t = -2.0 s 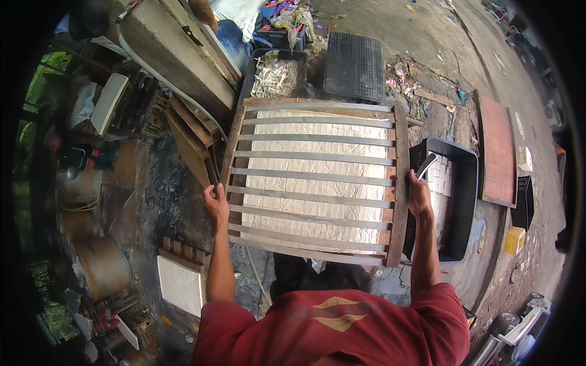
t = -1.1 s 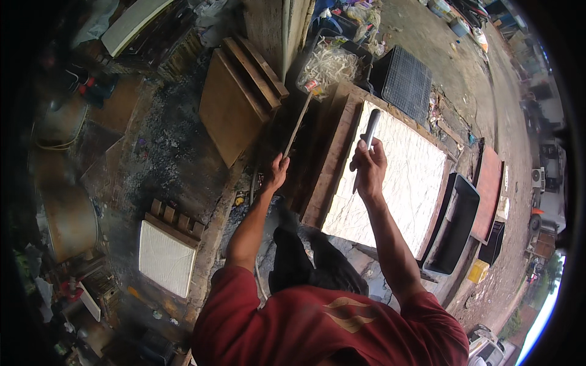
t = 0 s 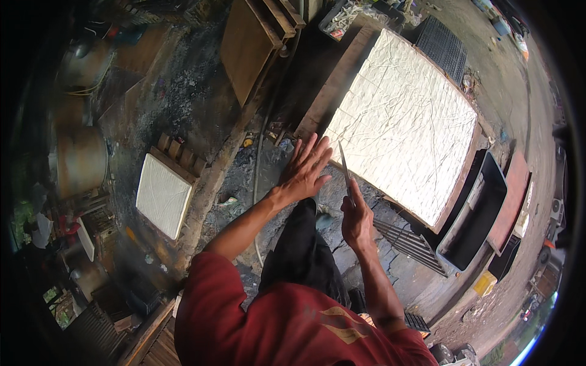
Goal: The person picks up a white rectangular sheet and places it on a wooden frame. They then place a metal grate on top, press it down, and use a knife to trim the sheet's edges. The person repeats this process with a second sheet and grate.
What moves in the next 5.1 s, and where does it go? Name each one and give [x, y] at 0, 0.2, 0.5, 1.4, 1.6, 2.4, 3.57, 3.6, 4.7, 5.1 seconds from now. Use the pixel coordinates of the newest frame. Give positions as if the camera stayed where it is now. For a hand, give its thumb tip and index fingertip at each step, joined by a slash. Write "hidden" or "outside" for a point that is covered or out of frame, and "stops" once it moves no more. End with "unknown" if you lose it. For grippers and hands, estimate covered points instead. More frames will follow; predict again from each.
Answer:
kitchen knife: [345, 170] [338, 155] [335, 151] [351, 141] [347, 137] [369, 156] [396, 201] [397, 193] [387, 166] [394, 234]
left hand: [328, 177]/[332, 150] [324, 177]/[327, 154] [324, 178]/[326, 152] [340, 152]/[337, 124] [340, 150]/[337, 123] [349, 147]/[348, 116] [360, 178]/[377, 154] [362, 175]/[376, 148] [364, 157]/[364, 135] [374, 187]/[393, 174]
right hand: [347, 201]/[353, 180] [339, 186]/[342, 163] [336, 180]/[338, 157] [354, 169]/[356, 146] [351, 165]/[352, 138] [372, 184]/[376, 164] [396, 232]/[404, 211] [396, 223]/[404, 202] [389, 190]/[392, 166] [399, 250]/[401, 230]

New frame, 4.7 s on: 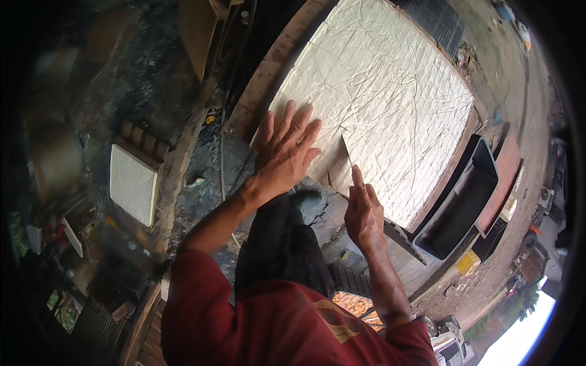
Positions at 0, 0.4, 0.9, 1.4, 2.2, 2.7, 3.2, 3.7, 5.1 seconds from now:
kitchen knife: [351, 161] [358, 238] [354, 87] [351, 92] [377, 205] [405, 161] [347, 34] [378, 115] [433, 154]
left hand: [319, 151]/[319, 121] [336, 183]/[360, 169] [326, 79]/[317, 45] [326, 79]/[322, 48] [363, 203]/[376, 177] [372, 169]/[377, 128] [338, 52]/[330, 18] [339, 87]/[335, 57] [355, 161]/[349, 123]
right hand: [352, 190]/[356, 163] [363, 257]/[367, 235] [359, 123]/[366, 92] [356, 126]/[359, 93] [379, 234]/[383, 214] [402, 201]/[419, 175] [357, 68]/[358, 39] [381, 149]/[388, 118] [427, 194]/[440, 169]

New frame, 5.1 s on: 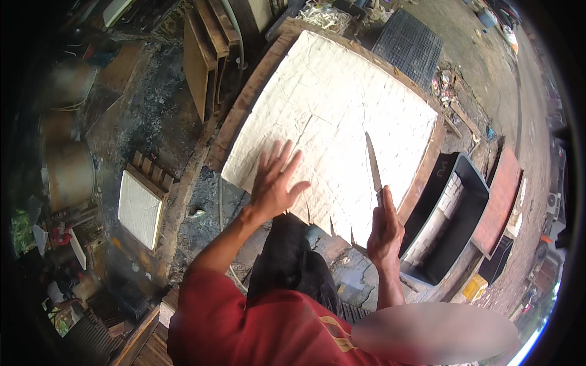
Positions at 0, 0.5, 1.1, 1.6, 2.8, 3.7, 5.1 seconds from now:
kitchen knife: [375, 172] [311, 57] [332, 113] [352, 168] [386, 266] [317, 45] [379, 203]
left hand: [304, 186]/[297, 154] [222, 136]/[219, 132] [219, 133]/[218, 133] [217, 120]/[212, 124] [219, 118]/[214, 126] [227, 135]/[222, 140] [224, 120]/[208, 125]
right hand: [374, 210]/[383, 185] [316, 81]/[316, 57] [340, 144]/[339, 114] [358, 197]/[360, 174] [392, 287]/[395, 270] [324, 65]/[323, 47] [383, 228]/[386, 208]

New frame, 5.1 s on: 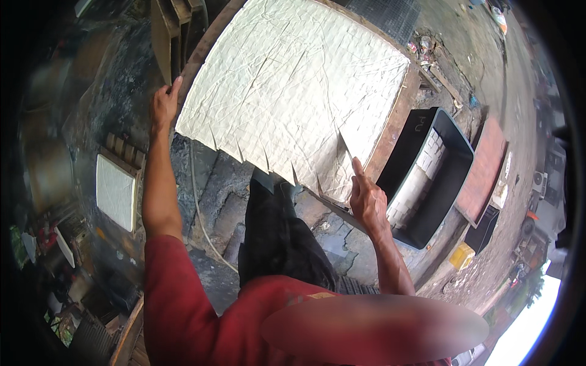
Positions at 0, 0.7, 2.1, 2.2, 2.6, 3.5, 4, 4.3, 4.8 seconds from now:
kitchen knife: [349, 152] [373, 137] [348, 92] [352, 105] [364, 143] [325, 15] [348, 58] [363, 94] [391, 169]
left hand: [181, 78]/[168, 88] [181, 82]/[177, 94] [181, 83]/[176, 95] [181, 81]/[175, 94] [180, 79]/[171, 93] [180, 89]/[179, 100] [179, 88]/[177, 99] [178, 83]/[176, 93] [178, 82]/[174, 92]
right hand: [356, 181]/[358, 157] [382, 168]/[386, 148] [355, 118]/[356, 94] [358, 132]/[360, 107] [371, 172]/[374, 150] [328, 29]/[329, 16] [356, 82]/[357, 58] [372, 122]/[373, 99] [400, 189]/[400, 168]

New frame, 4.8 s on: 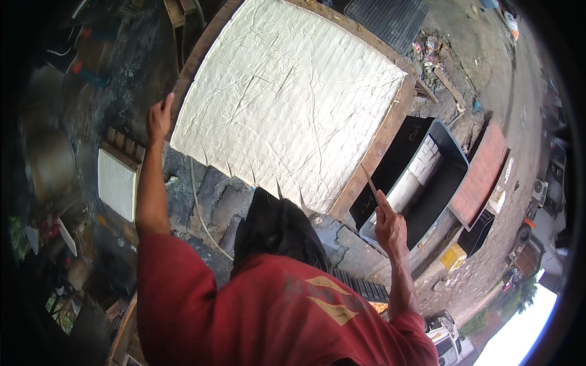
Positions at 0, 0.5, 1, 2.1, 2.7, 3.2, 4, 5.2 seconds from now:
kitchen knife: [373, 187] [346, 43] [358, 86] [369, 63] [375, 89] [399, 150] [392, 97] [422, 108]
left hand: [172, 93]/[169, 100] [173, 98]/[173, 107] [172, 97]/[172, 104] [171, 97]/[172, 105] [169, 96]/[170, 102] [171, 94]/[170, 100] [171, 95]/[172, 103] [190, 76]/[181, 77]
right hand: [379, 207]/[381, 186] [348, 62]/[352, 44] [363, 108]/[366, 88] [373, 86]/[378, 69] [381, 113]/[381, 95] [406, 165]/[408, 148] [401, 122]/[401, 106] [422, 118]/[421, 116]

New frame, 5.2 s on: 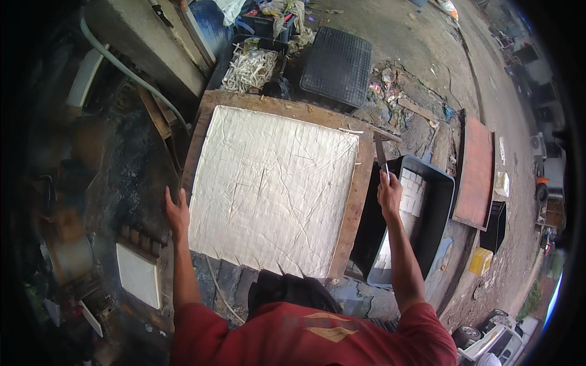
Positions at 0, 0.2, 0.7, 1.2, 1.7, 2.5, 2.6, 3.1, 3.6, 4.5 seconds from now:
kitchen knife: [382, 159] [372, 176] [371, 177] [366, 175] [370, 175] [373, 177] [376, 178] [375, 175] [375, 179] [381, 255]
left hand: [187, 190]/[180, 190] [293, 163]/[279, 135] [264, 138]/[246, 110] [309, 150]/[293, 119] [343, 167]/[332, 135] [278, 248]/[256, 223] [270, 243]/[247, 218] [250, 196]/[228, 169] [295, 211]/[282, 176] [218, 187]/[198, 169]
right hand: [384, 169]/[385, 166] [367, 179]/[369, 180] [365, 182]/[367, 182] [362, 179]/[364, 177] [366, 180]/[367, 178] [370, 182]/[370, 180] [370, 181]/[371, 178] [371, 180]/[374, 177] [371, 180]/[374, 178] [380, 259]/[374, 257]

